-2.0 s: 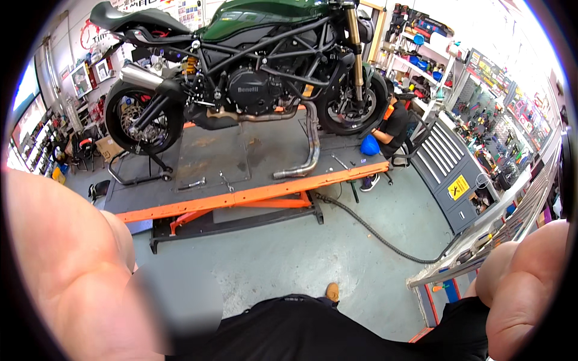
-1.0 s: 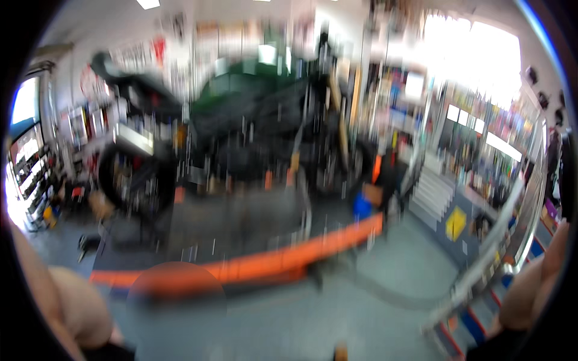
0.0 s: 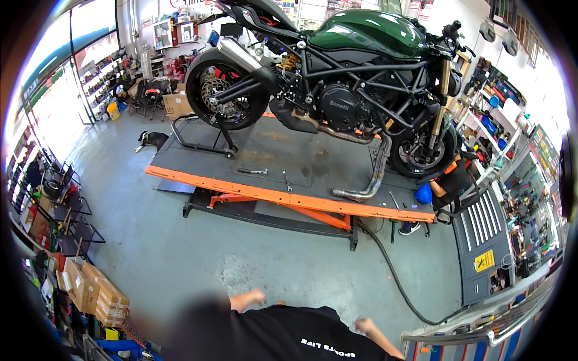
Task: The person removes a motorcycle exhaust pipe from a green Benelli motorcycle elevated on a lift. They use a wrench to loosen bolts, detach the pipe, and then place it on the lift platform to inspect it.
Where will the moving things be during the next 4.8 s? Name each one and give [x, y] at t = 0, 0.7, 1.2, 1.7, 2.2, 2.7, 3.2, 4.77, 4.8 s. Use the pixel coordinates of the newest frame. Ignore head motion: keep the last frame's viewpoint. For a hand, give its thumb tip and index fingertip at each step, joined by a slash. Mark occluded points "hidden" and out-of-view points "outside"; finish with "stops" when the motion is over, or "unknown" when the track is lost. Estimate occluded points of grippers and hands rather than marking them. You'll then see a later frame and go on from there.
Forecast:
left hand: [262, 302]/[262, 298] [279, 261]/[276, 257] [218, 298]/[212, 302] [228, 233]/[229, 233] [250, 183]/[250, 182] [283, 106]/[283, 105] [292, 112]/[286, 112] [288, 126]/[296, 123] [289, 128]/[296, 125]
right hand: [354, 324]/[354, 325] [345, 277]/[347, 274] [321, 290]/[324, 288] [301, 260]/[304, 257] [298, 207]/[298, 212] [299, 106]/[305, 114] [292, 116]/[299, 120] [308, 216]/[309, 218] [308, 218]/[309, 221]

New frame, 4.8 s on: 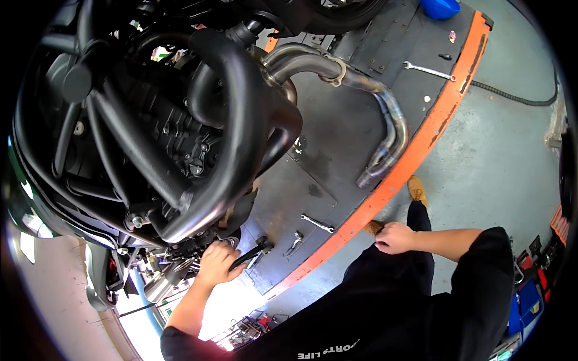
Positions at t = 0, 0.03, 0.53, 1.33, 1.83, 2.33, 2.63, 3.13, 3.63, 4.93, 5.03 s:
left hand: [244, 265]/[239, 253] [246, 264]/[243, 252] [253, 259]/[241, 259] [255, 252]/[247, 248] [257, 253]/[248, 250] stops
right hand: [376, 247]/[380, 243] [379, 247]/[383, 244] [349, 243]/[352, 240] [365, 236]/[367, 233] stops

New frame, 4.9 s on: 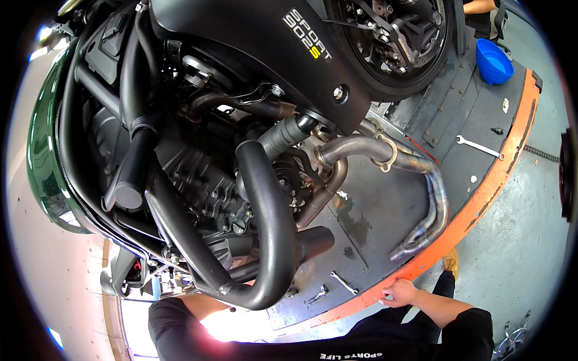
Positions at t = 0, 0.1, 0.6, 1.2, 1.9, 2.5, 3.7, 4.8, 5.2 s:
curved steel exhaust header pipe: [432, 171] [432, 171] [432, 171] [432, 171] [432, 171] [432, 171] [434, 177] [396, 197] [389, 198]
left hand: [281, 298]/[270, 294] [281, 298]/[271, 294] [281, 298]/[272, 295] [282, 298]/[272, 295] [281, 292]/[272, 287] [289, 293]/[287, 283] [393, 306]/[394, 305] [388, 303]/[389, 302] [387, 299]/[388, 298]
right hand: [382, 302]/[389, 297] [382, 302]/[389, 297] [382, 302]/[389, 297] [382, 302]/[388, 297] [380, 290]/[389, 286] [430, 235]/[434, 232] [404, 178]/[401, 165] [364, 190]/[362, 177] [357, 192]/[355, 179]

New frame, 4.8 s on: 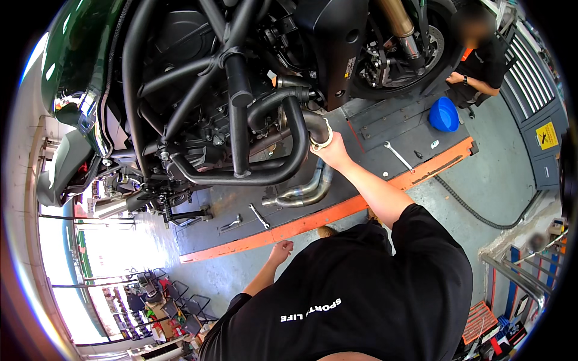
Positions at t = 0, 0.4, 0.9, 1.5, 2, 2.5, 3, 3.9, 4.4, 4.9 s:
curved steel exhaust header pipe: [327, 159] [322, 158] [311, 158] [311, 160] [313, 162] stops
left hand: [293, 243]/[292, 244] [292, 240]/[292, 240] [264, 208]/[275, 205] [263, 197]/[273, 195] [270, 198]/[277, 195] [272, 193]/[279, 191] [273, 192]/[280, 189] [272, 191]/[279, 188] [272, 193]/[280, 190] [275, 194]/[282, 191]
right hand: [309, 145]/[310, 135] [304, 144]/[305, 135] [291, 140]/[292, 129] [288, 141]/[290, 124] [291, 139]/[290, 124] [289, 136]/[290, 120] [288, 137]/[291, 121] [287, 142]/[293, 126] [294, 154]/[302, 108] [291, 147]/[303, 109]

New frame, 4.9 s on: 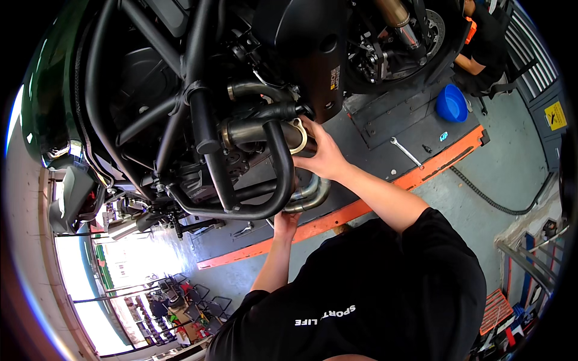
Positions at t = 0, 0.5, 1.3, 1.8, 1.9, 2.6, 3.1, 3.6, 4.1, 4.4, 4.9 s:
curved steel exhaust header pipe: [319, 165] [317, 166] [315, 166] [313, 163] [313, 162] [313, 161] [314, 154] [313, 152] [312, 151] [315, 142] [315, 133]
left hand: [282, 201]/[289, 197] [281, 203]/[288, 199] [278, 201]/[285, 197] [276, 199]/[284, 195] [276, 198]/[284, 194] [276, 195]/[283, 189] [278, 192]/[285, 186] [277, 192]/[285, 186] [277, 194]/[284, 188] [280, 182]/[287, 177] [293, 179]/[294, 173]
right hand: [286, 163]/[297, 118] [285, 160]/[308, 122] [302, 152]/[305, 131] [300, 150]/[302, 128] [300, 149]/[301, 128] [299, 148]/[301, 124] [299, 145]/[301, 123] [299, 144]/[300, 122] [297, 143]/[301, 120] [305, 132]/[306, 113] [314, 121]/[311, 109]

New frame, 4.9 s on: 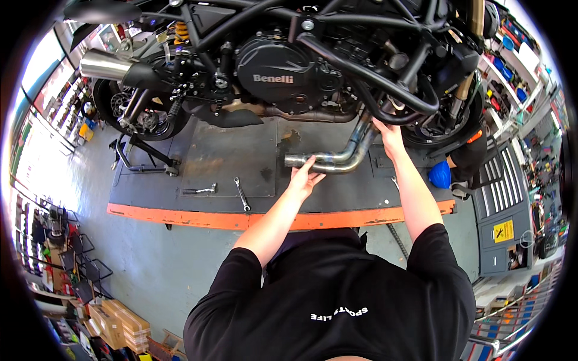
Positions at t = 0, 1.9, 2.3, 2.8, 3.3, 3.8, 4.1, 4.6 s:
left hand: [314, 157]/[309, 156] [313, 213]/[313, 210] stops

